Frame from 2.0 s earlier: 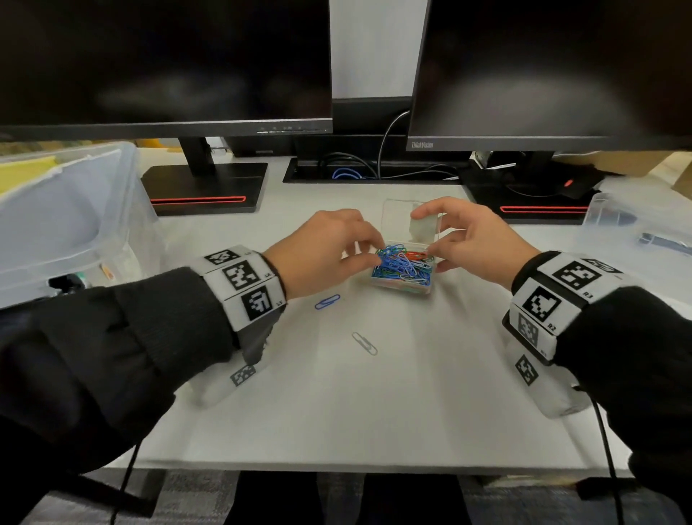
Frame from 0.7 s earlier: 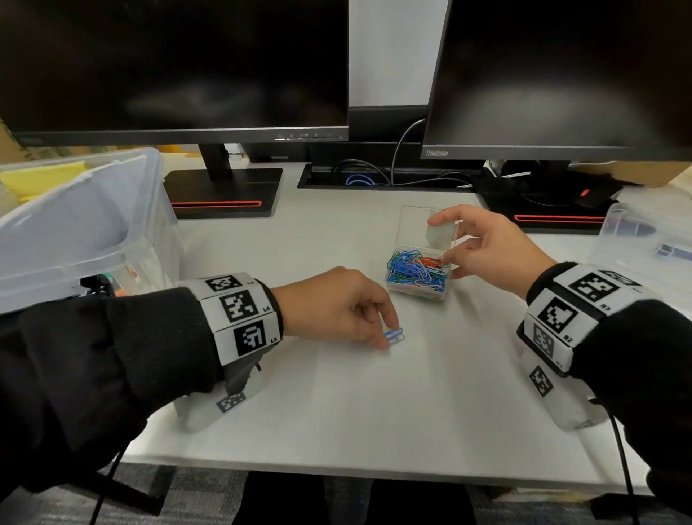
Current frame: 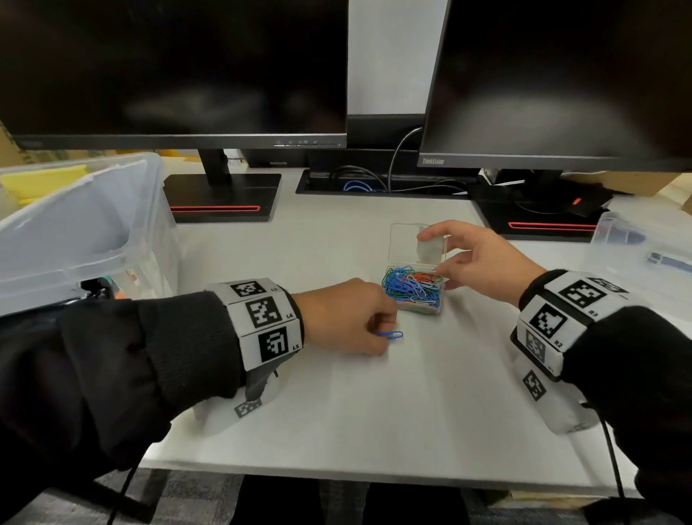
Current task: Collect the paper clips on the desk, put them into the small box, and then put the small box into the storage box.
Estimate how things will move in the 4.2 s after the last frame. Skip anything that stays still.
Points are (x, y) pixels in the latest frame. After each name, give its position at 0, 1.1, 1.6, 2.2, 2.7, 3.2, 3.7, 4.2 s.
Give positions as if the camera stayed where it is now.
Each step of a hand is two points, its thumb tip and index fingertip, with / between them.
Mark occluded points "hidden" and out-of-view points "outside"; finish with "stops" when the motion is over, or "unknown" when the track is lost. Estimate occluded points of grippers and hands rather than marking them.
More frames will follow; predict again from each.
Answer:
small clear paper clip box: (413, 288) (406, 295) (420, 310) (416, 260) hidden hidden hidden hidden
clear storage box with black latches: (84, 240) (84, 240) (84, 240) (84, 240) (84, 240) (84, 240) (142, 236) (163, 234)
left hand: (386, 338)/(383, 335) (379, 274)/(381, 262) (414, 290)/(402, 287) (425, 244)/(419, 220) unknown
right hand: (434, 266)/(414, 239) (421, 245)/(431, 243) (402, 309)/(424, 301) (400, 273)/(413, 235) unknown

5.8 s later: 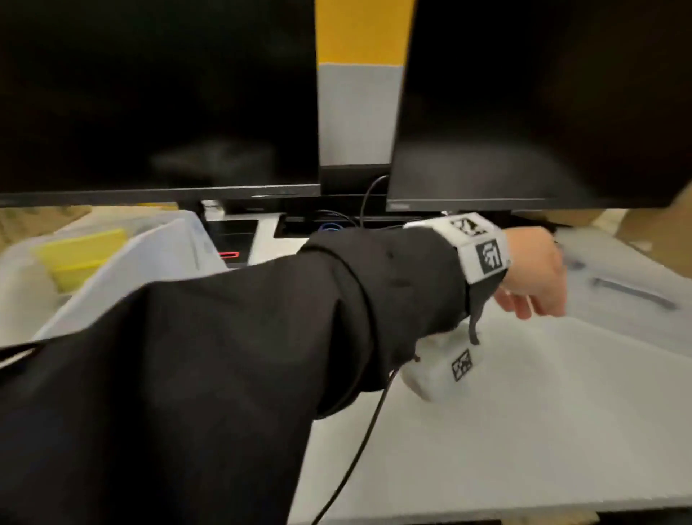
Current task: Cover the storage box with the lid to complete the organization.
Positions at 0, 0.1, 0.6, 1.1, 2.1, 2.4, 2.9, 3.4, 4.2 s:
clear lid with black handle: (627, 294) (627, 294) (627, 294) hidden hidden (69, 229) (85, 293) (105, 290) (126, 280)

